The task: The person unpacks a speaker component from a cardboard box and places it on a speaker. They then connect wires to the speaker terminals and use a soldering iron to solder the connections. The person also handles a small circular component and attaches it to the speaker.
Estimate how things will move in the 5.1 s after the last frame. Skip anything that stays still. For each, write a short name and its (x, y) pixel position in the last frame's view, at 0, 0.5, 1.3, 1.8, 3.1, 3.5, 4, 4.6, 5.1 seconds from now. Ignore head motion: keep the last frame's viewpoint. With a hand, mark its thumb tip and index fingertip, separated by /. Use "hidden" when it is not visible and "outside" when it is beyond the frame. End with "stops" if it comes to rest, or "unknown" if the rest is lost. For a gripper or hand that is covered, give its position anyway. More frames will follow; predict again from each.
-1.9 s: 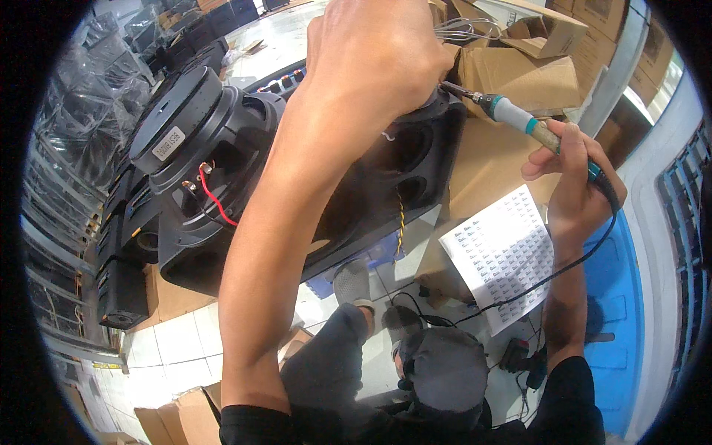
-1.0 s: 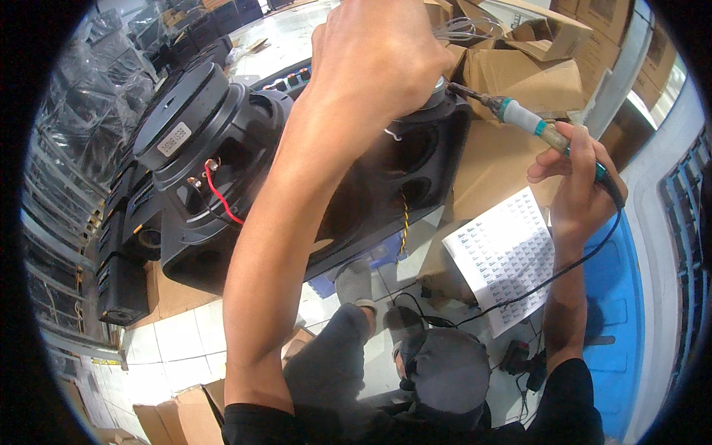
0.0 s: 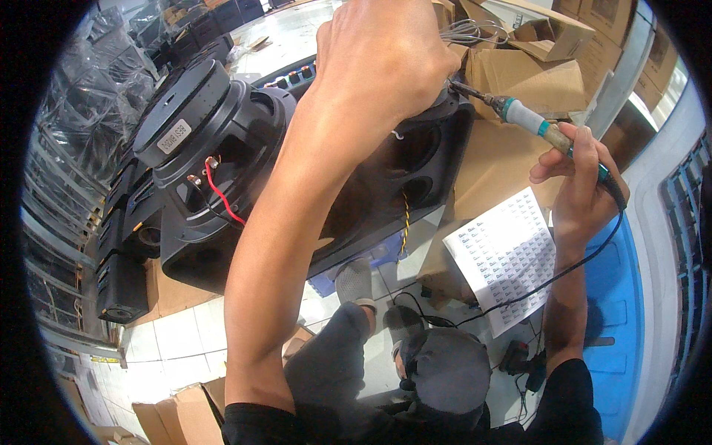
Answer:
teal and grey soldering iron: (534, 122) (534, 122) (533, 121) (545, 117) (460, 143) (438, 145) (471, 131) stops
looped bundle of solder wire: (467, 32) (469, 33) (476, 40) (400, 9) (350, 96) (349, 107) (359, 112) (364, 110) (364, 109)
left hand: (453, 57)/(416, 55) (441, 55)/(409, 55) (456, 59)/(433, 52) (412, 33)/(377, 34) (343, 137)/(334, 139) (347, 142)/(336, 143) (353, 149)/(341, 150) (358, 139)/(354, 150) (358, 136)/(352, 145)

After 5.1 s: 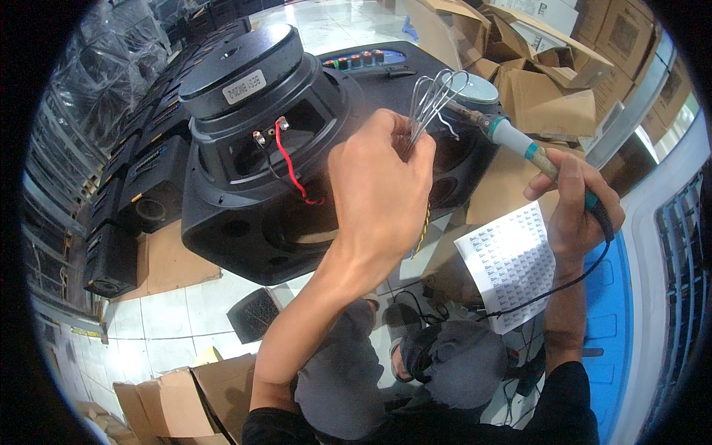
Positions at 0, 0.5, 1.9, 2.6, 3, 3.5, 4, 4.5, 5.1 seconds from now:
teal and grey soldering iron: (521, 144) (521, 144) (521, 145) (562, 172) (541, 293) (562, 223) (454, 64) (440, 58) (434, 44)
looped bundle of solder wire: (428, 106) (431, 106) (424, 99) (404, 92) (320, 274) (168, 322) (190, 113) (221, 113) (249, 107)
left hand: (421, 128)/(409, 136) (423, 129)/(412, 140) (418, 133)/(405, 131) (415, 126)/(407, 130) (335, 293)/(337, 290) (200, 306)/(203, 301) (199, 151)/(203, 155) (218, 154)/(219, 157) (232, 150)/(231, 151)
right hand: (571, 157)/(548, 148) (571, 155)/(547, 148) (571, 158)/(547, 149) (602, 212)/(573, 205) (573, 309)/(557, 302) (608, 232)/(588, 219) (537, 31)/(483, 39) (514, 5)/(466, 29) outside/(458, 14)

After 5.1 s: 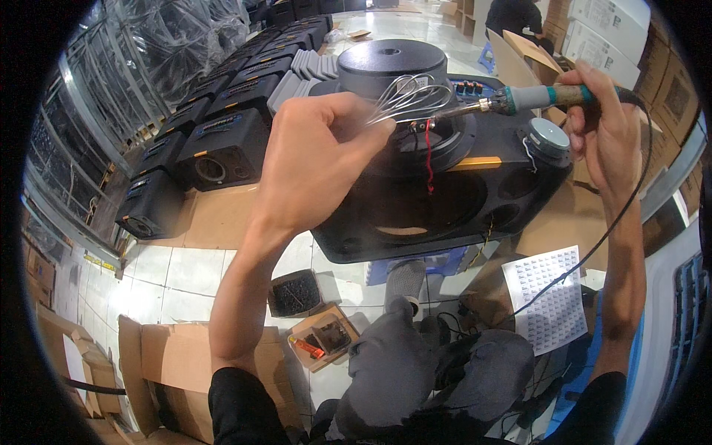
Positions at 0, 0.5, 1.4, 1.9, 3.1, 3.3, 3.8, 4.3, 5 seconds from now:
teal and grey soldering iron: (538, 97) (538, 94) (530, 74) (530, 75) (527, 72) (520, 74) (520, 70) stops
looped bundle of solder wire: (403, 100) (406, 97) (400, 99) (411, 103) (364, 100) (369, 101) (387, 101) (389, 101) (379, 95)
left hand: (383, 128)/(372, 129) (382, 127)/(373, 124) (380, 134)/(374, 136) (394, 129)/(386, 135) (351, 143)/(357, 144) (356, 140)/(358, 146) (364, 144)/(371, 140) stops
right hand: (587, 66)/(557, 78) (588, 64)/(557, 74) (581, 38)/(554, 48) (584, 38)/(555, 49) (585, 38)/(555, 46) (574, 36)/(548, 49) (572, 29)/(546, 46) (558, 20)/(541, 42) (565, 27)/(539, 39)

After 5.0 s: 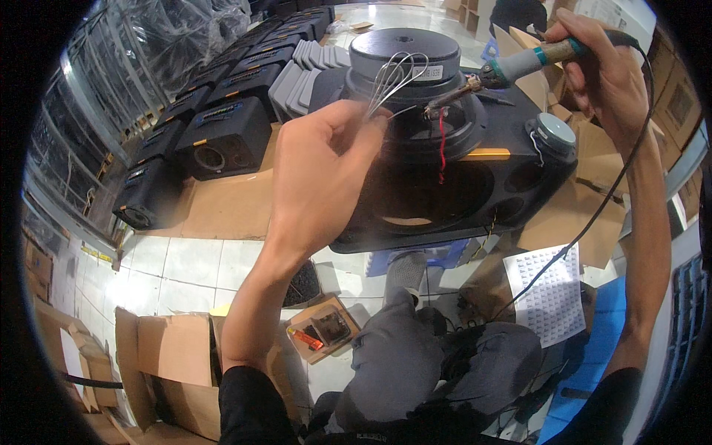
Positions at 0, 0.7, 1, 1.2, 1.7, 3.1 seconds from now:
teal and grey soldering iron: (528, 61) (529, 62) (528, 62) (530, 62) (531, 63) (599, 131)
looped bundle of solder wire: (393, 81) (410, 87) (409, 88) (404, 85) (413, 85) (359, 255)
left hand: (379, 127)/(384, 125) (389, 129)/(393, 126) (385, 134)/(386, 130) (384, 125)/(385, 125) (393, 125)/(396, 120) (368, 275)/(374, 271)
right hand: (579, 27)/(551, 36) (578, 28)/(552, 41) (578, 26)/(553, 41) (578, 24)/(551, 40) (579, 27)/(554, 43) (654, 158)/(623, 139)

